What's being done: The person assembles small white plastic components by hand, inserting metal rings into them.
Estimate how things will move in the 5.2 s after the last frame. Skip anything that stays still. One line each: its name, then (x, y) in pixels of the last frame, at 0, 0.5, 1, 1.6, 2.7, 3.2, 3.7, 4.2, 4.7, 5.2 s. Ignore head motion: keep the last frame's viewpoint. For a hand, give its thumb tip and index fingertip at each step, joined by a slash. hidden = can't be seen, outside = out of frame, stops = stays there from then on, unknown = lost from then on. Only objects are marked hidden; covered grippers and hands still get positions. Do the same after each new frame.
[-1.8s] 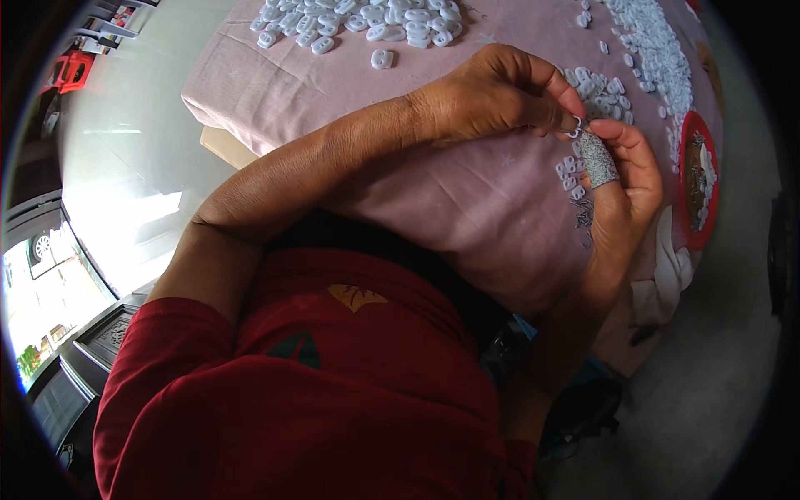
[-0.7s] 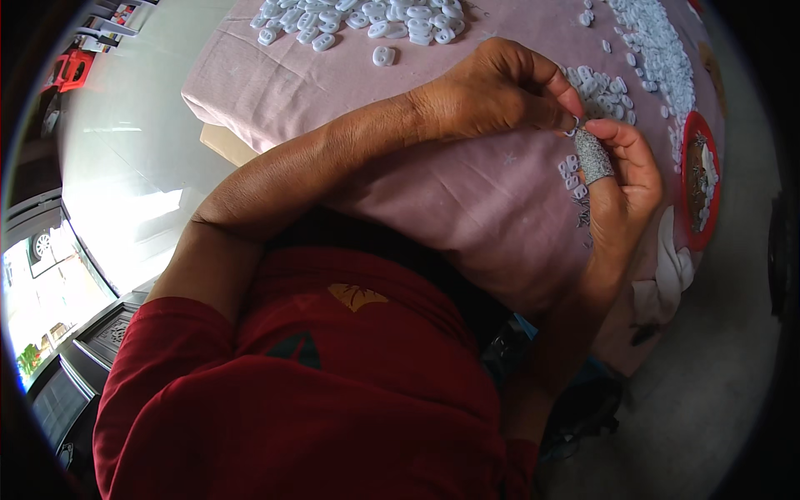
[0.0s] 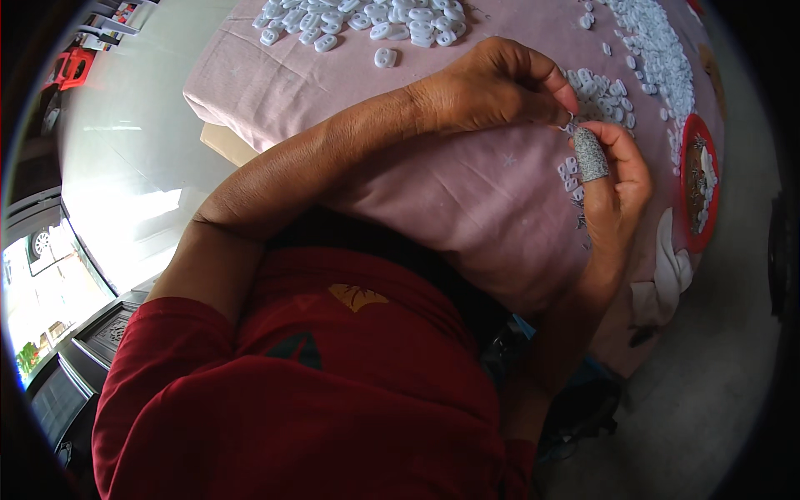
small white plastic clip with metal ring: (569, 126) (561, 129) (556, 131) (552, 103) (563, 104) (565, 107) (562, 108) (565, 113) stops
left hand: (564, 122)/(572, 115) (561, 121)/(563, 121) (563, 125)/(563, 129) (556, 100)/(553, 108) (568, 95)/(566, 106) (563, 101)/(554, 108) (563, 103)/(555, 107) (567, 107)/(570, 107) (568, 110)/(562, 115) (564, 114)/(562, 116)
right hand: (585, 144)/(583, 128) (587, 144)/(582, 127) (580, 143)/(578, 134) (589, 124)/(582, 105) (588, 131)/(586, 101) (591, 129)/(590, 102) (588, 132)/(585, 105) (589, 134)/(587, 107) stops

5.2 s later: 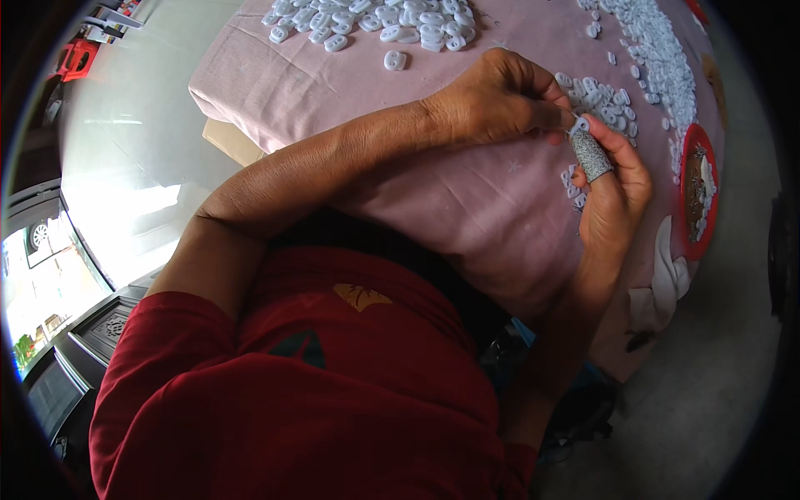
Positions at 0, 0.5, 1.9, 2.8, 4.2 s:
white oval plastic shell: (581, 125) (589, 118) (578, 133) (570, 142) (582, 133)
right hand: (588, 146)/(589, 116) (593, 142)/(593, 111) (570, 138)/(583, 108) (568, 143)/(572, 129) (579, 141)/(585, 113)

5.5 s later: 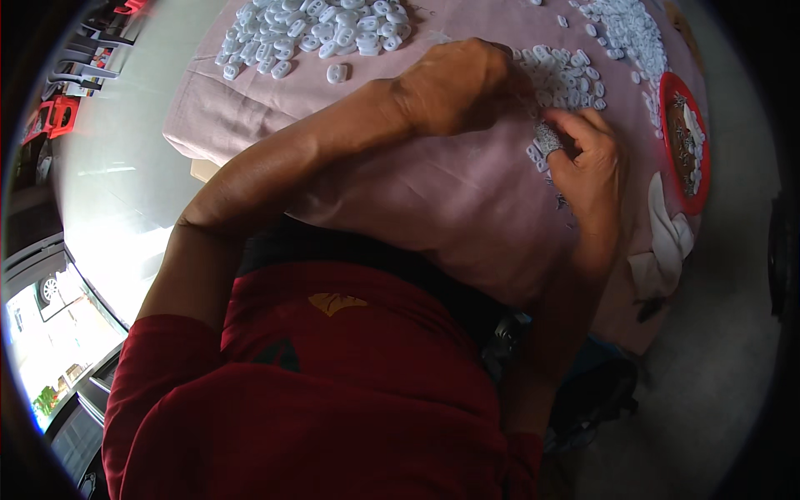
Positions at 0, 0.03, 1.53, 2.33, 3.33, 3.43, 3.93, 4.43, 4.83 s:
left hand: (517, 99)/(528, 88) (516, 100)/(527, 89) (513, 103)/(518, 94) (513, 106)/(520, 98) (517, 98)/(522, 94) (517, 99)/(521, 97) (516, 102)/(514, 108) stops
right hand: (570, 148)/(554, 114) (570, 147)/(554, 113) (542, 126)/(536, 109) (540, 129)/(538, 107) (540, 123)/(534, 110) (540, 122)/(534, 111) (529, 118)/(529, 113) (547, 112)/(541, 93) (534, 118)/(531, 104)

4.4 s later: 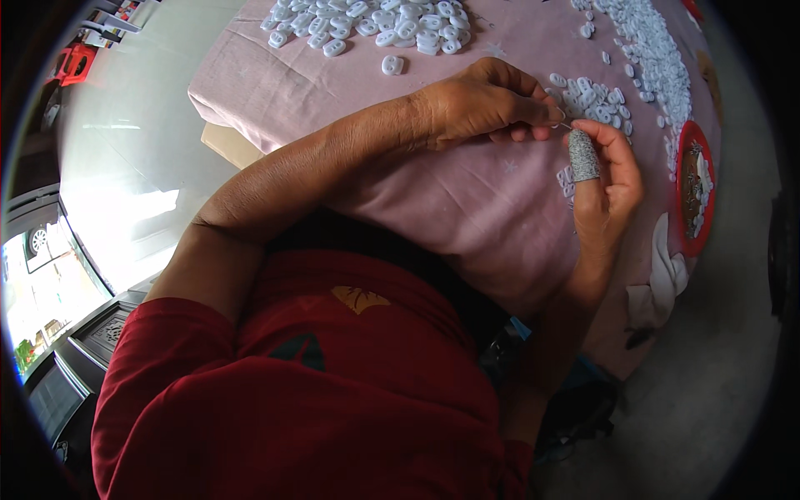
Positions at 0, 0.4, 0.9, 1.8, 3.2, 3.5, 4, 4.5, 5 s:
small white plastic clip with metal ring: (560, 121) (560, 121) (565, 122) (566, 119) (559, 123) (557, 118) (553, 109) (556, 104) (562, 97)
left hand: (558, 118)/(554, 125) (558, 119)/(555, 125) (559, 121)/(560, 125) (565, 117)/(562, 126) (557, 117)/(554, 128) (553, 116)/(549, 126) (553, 102)/(543, 116) (552, 98)/(549, 108) (560, 97)/(554, 106)
right hand: (583, 140)/(580, 122) (569, 143)/(568, 130) (570, 147)/(566, 134) (577, 142)/(575, 130) (569, 138)/(570, 124) (570, 137)/(567, 122) (577, 122)/(559, 81) (586, 120)/(584, 96) (587, 126)/(577, 100)

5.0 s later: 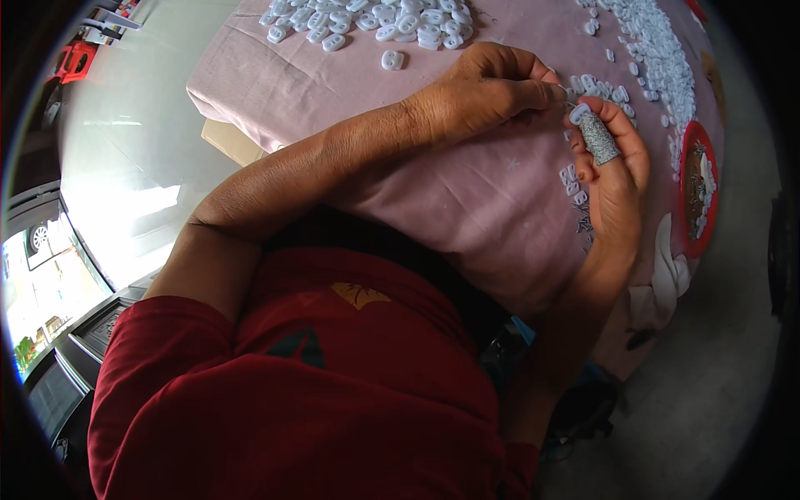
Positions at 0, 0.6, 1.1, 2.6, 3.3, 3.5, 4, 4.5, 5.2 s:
small white plastic clip with metal ring: (566, 95) (561, 98) (561, 106) (564, 98) (565, 111) (566, 109) (568, 104) (568, 106) (560, 111)
white oval plastic shell: (579, 114) (572, 113) (570, 112) (575, 98) (574, 104) (578, 102) (581, 102) (587, 104) hidden
left hand: (565, 95)/(558, 104) (556, 102)/(548, 107) (557, 101)/(560, 106) (558, 86)/(560, 95) (564, 100)/(562, 105) (562, 102)/(560, 102) (564, 101)/(561, 104) (564, 109)/(559, 107) (553, 107)/(553, 113)
right hand: (592, 125)/(582, 99) (582, 133)/(578, 98) (581, 132)/(578, 99) (562, 116)/(576, 79) (565, 122)/(577, 84) (581, 121)/(584, 84) (588, 132)/(590, 90) (593, 130)/(594, 90) (580, 125)/(579, 98)

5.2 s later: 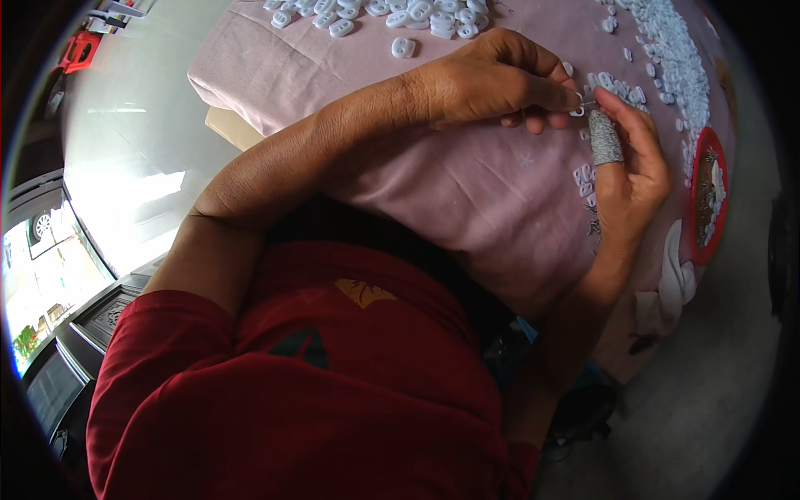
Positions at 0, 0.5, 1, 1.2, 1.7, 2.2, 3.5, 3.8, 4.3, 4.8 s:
small white plastic clip with metal ring: (579, 109) (570, 115) (572, 82) (569, 90) (570, 107) (567, 108) (579, 119) (582, 118) (593, 110) (587, 112)
white oval plastic shell: hidden hidden (552, 114) (562, 110) (594, 105) (591, 109) (591, 114) (593, 111) (606, 106) (601, 108)
left hand: (572, 104)/(571, 110) (572, 109)/(569, 114) (567, 79)/(563, 84) (568, 85)/(565, 89) (565, 106)/(563, 105) (567, 109)/(562, 105) (577, 111)/(573, 115) (581, 107)/(575, 112) (585, 98)/(586, 105) (581, 98)/(582, 101)
right hand: (598, 124)/(598, 97) (595, 121)/(593, 105) (579, 128)/(574, 100) (584, 133)/(575, 106) (607, 127)/(599, 102) (604, 129)/(595, 104) (601, 132)/(596, 111) (604, 132)/(596, 108) (612, 134)/(607, 103) (609, 134)/(603, 106)

